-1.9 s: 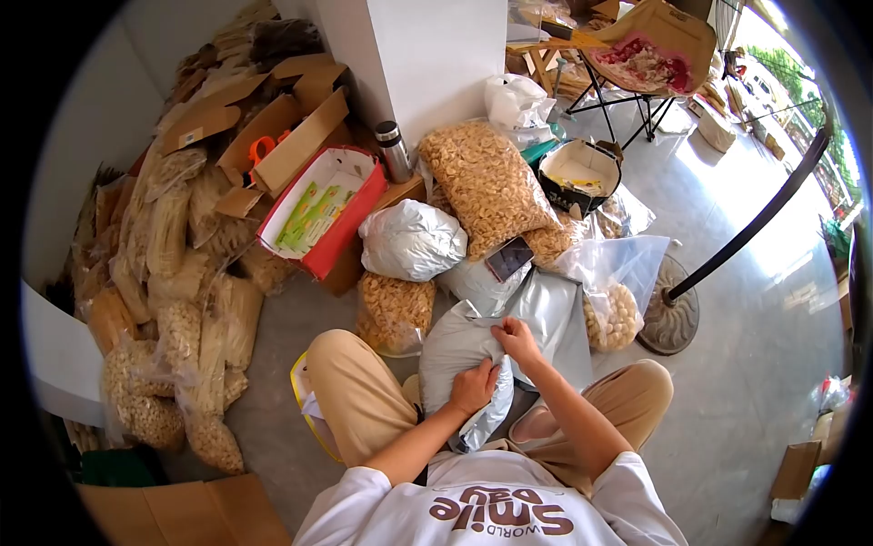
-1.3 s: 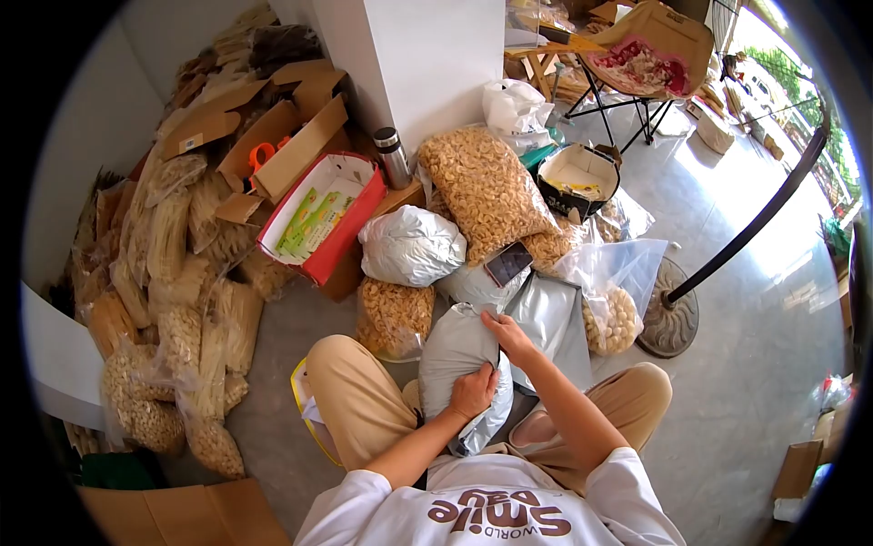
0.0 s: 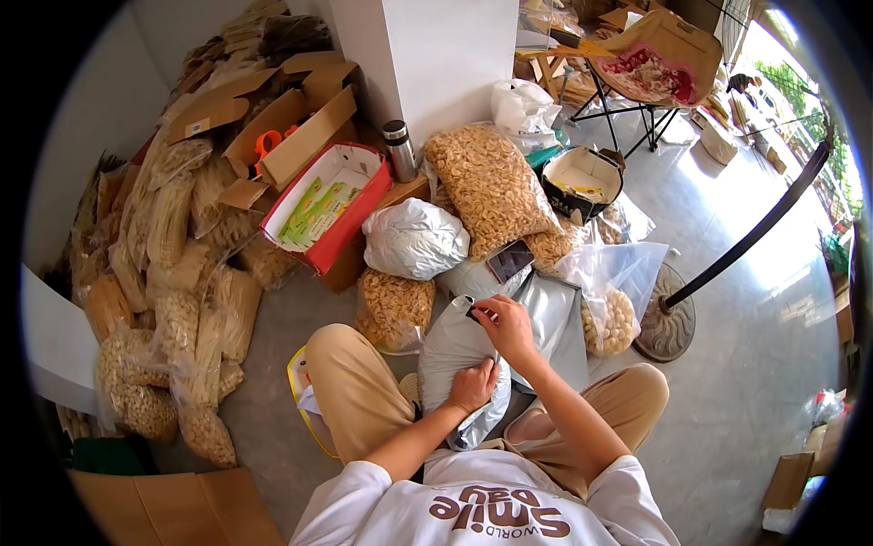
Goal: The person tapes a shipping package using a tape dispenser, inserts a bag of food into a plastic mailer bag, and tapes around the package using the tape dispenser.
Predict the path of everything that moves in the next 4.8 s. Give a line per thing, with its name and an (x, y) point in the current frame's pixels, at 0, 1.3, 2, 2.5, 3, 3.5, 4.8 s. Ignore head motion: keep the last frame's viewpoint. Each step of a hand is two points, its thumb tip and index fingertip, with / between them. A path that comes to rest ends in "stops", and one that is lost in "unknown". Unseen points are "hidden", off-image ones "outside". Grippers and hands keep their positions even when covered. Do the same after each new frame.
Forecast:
left hand: (498, 367)/(489, 369) (494, 369)/(486, 367) (506, 373)/(499, 375) (507, 379)/(499, 379) (508, 382)/(501, 377) (491, 443)/(482, 396) (470, 435)/(459, 431)
right hand: (478, 313)/(478, 306) (540, 320)/(536, 322) (496, 325)/(508, 331) (487, 332)/(497, 341) (489, 336)/(489, 326) (514, 349)/(514, 333) (479, 414)/(471, 410)

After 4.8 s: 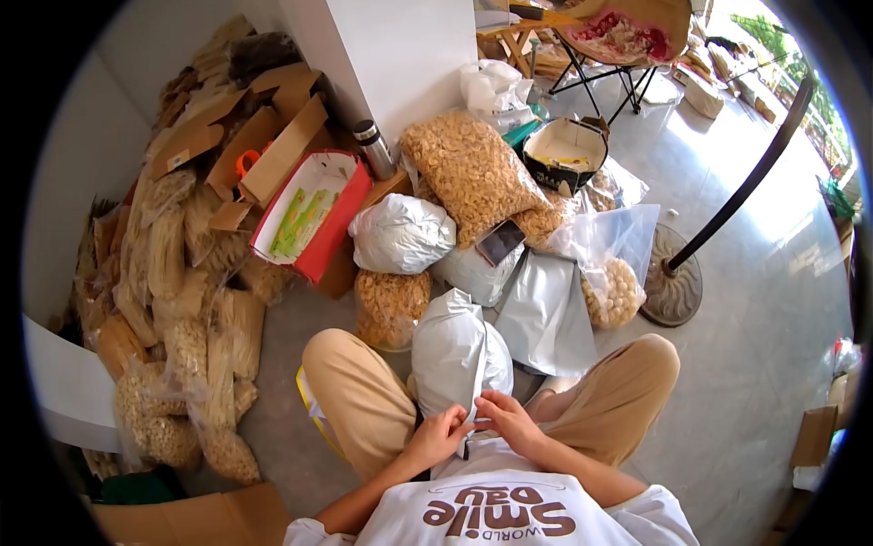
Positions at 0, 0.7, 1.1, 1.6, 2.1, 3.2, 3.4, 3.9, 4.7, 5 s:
clear adhesive backing strip: hidden hidden hidden hidden hidden (551, 397) (563, 400) (681, 369) (622, 358) (522, 394)
left hand: (473, 425)/(461, 421) (460, 444)/(456, 427) (447, 443)/(447, 431) (460, 450)/(460, 448) (495, 437)/(492, 435) (500, 440)/(489, 433) (500, 438)/(492, 431) (500, 429)/(490, 427) (522, 406)/(529, 358) (536, 417)/(548, 383)
right hand: (479, 403)/(472, 399) (466, 409)/(473, 413) (463, 403)/(465, 409) (477, 435)/(461, 425) (505, 386)/(494, 380) (592, 380)/(593, 371) (609, 388)/(613, 381) (688, 375)/(690, 377) (629, 358)/(625, 353) (520, 393)/(515, 389)

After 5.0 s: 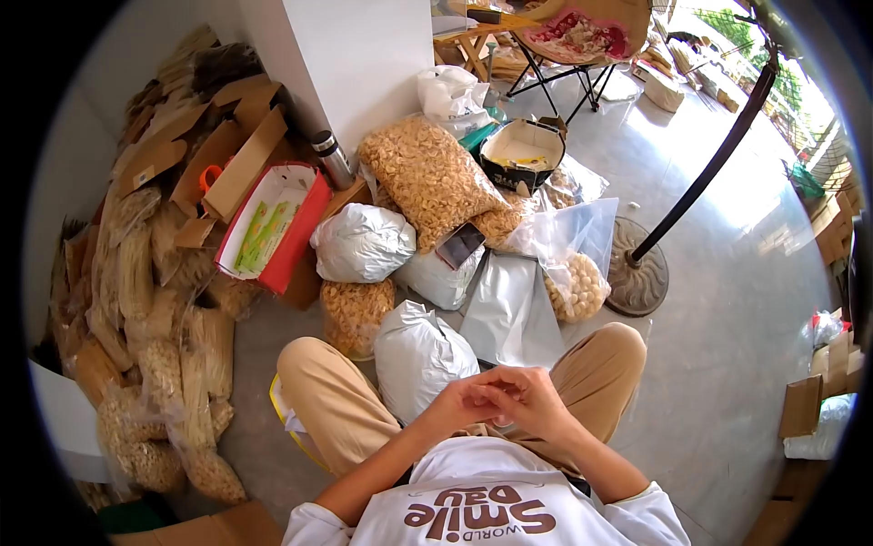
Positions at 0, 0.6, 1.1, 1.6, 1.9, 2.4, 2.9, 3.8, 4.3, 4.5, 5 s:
filled gray plastic mailer package: (424, 359) (424, 359) (438, 371) (442, 366) (444, 363) (448, 357) (448, 357) (448, 357) (448, 357) (449, 365) (455, 359)
clear adhesive backing strip: (488, 392) (542, 368) (654, 362) (639, 365) (637, 369) (659, 335) (510, 396) hidden hidden hidden hidden
left hand: (505, 413)/(513, 379) (456, 381)/(458, 385) (458, 407)/(461, 337) (452, 418)/(468, 349) unknown
right hand: (486, 390)/(481, 387) (560, 369)/(552, 372) (675, 377)/(673, 377) (629, 413)/(632, 404) (618, 410)/(621, 407) (656, 351)/(653, 341) (543, 418)/(525, 411) (505, 391)/(491, 374) (641, 376)/(642, 365) (605, 409)/(603, 405) (563, 394)/(561, 394)

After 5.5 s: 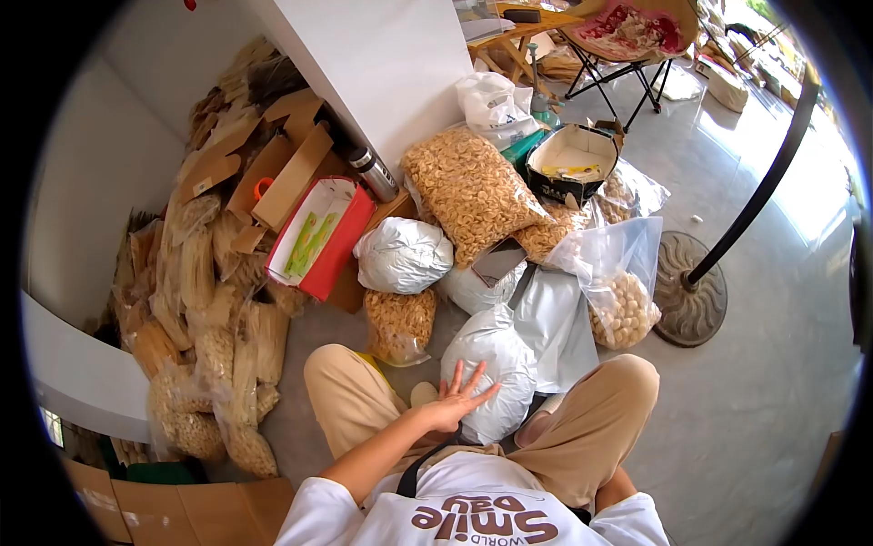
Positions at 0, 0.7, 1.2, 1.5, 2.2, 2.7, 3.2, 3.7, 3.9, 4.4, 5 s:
filled gray plastic mailer package: (491, 373) (488, 383) (454, 403) (426, 406) (399, 407) (463, 402) (467, 404) (437, 407) (439, 407) (441, 391) (433, 378)
blue and orange tape dispenser with yellow roll: hidden (694, 434) (473, 387) (452, 400) (455, 424) (487, 453) (492, 457) (493, 455) (514, 474) (525, 434) (526, 402)
left hand: (442, 413)/(499, 387) (496, 335)/(493, 318) (422, 359)/(426, 357) (405, 359)/(395, 345) (401, 313)/(399, 317) (441, 358)/(436, 360) (441, 367)/(447, 370) (451, 378)/(444, 350) (445, 375)/(439, 351) (470, 436)/(459, 369) (490, 411)/(474, 373)
right hand: (596, 428)/(595, 430) (714, 451)/(710, 440) (502, 399)/(503, 374) (473, 408)/(471, 390) (467, 426)/(481, 421) (503, 457)/(510, 454) (505, 462)/(512, 457) (508, 453)/(526, 454) (521, 464)/(535, 474) (531, 395)/(537, 416) (529, 369)/(534, 383)

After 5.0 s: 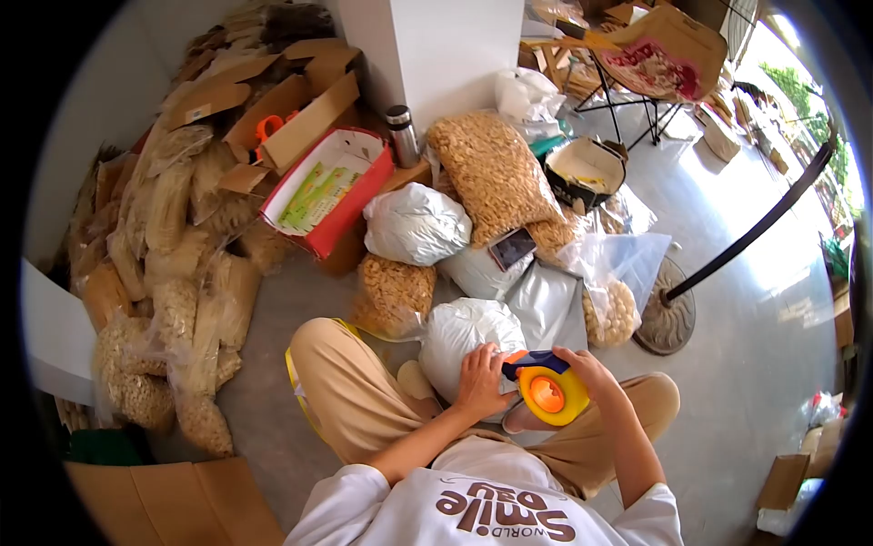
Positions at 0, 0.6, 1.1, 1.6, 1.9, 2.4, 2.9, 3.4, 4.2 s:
filled gray plastic mailer package: (471, 352) (465, 348) (461, 340) (461, 352) (482, 377) (599, 499) (557, 465) (567, 435) (393, 369)
blue and orange tape dispenser with yellow roll: (547, 384) (549, 374) (520, 386) (515, 398) (537, 397) (731, 413) (651, 426) (643, 448) (569, 397)
left hand: (514, 390)/(506, 351) (484, 360)/(481, 340) (463, 337)/(468, 321) (464, 353)/(478, 349) (458, 337)/(474, 330) (521, 438)/(616, 418) (491, 446)/(542, 386) (448, 407)/(489, 369) (320, 343)/(329, 343)
right hand: (557, 351)/(554, 366) (568, 357)/(569, 370) (531, 367)/(536, 382) (524, 384)/(526, 397) (552, 383)/(552, 395) (812, 399)/(781, 378) (689, 415)/(680, 385) (659, 442)/(658, 432) (604, 394)/(595, 373)

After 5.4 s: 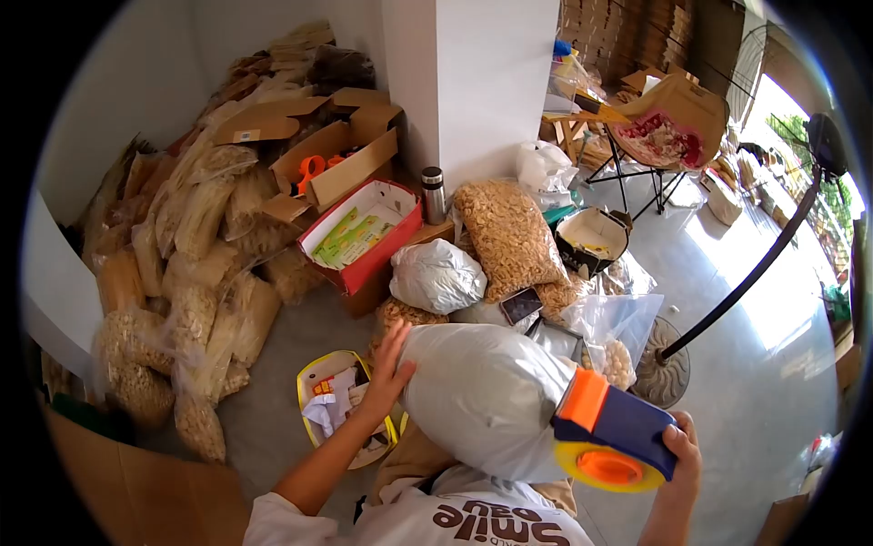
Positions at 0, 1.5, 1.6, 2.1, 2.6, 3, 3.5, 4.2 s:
filled gray plastic mailer package: (488, 396) (504, 408) (503, 408) (504, 407) (500, 416) (510, 393) (471, 400) (471, 400)
blue and orange tape dispenser with yellow roll: (612, 434) (640, 470) (646, 470) (658, 456) (685, 404) (665, 371) (550, 352) (594, 334)
left hand: (413, 358)/(408, 326) (549, 481)/(580, 450) (552, 482)/(578, 449) (544, 483)/(566, 457) (430, 348)/(428, 341) (499, 323)/(491, 289) (459, 333)/(490, 348) (375, 313)/(373, 324)
right hand: (669, 429)/(659, 417) (647, 485)/(664, 476) (632, 491)/(657, 482) (659, 467)/(682, 465) (718, 409)/(719, 395) (724, 354)/(705, 340) (604, 335)/(586, 328) (645, 323)/(630, 305)

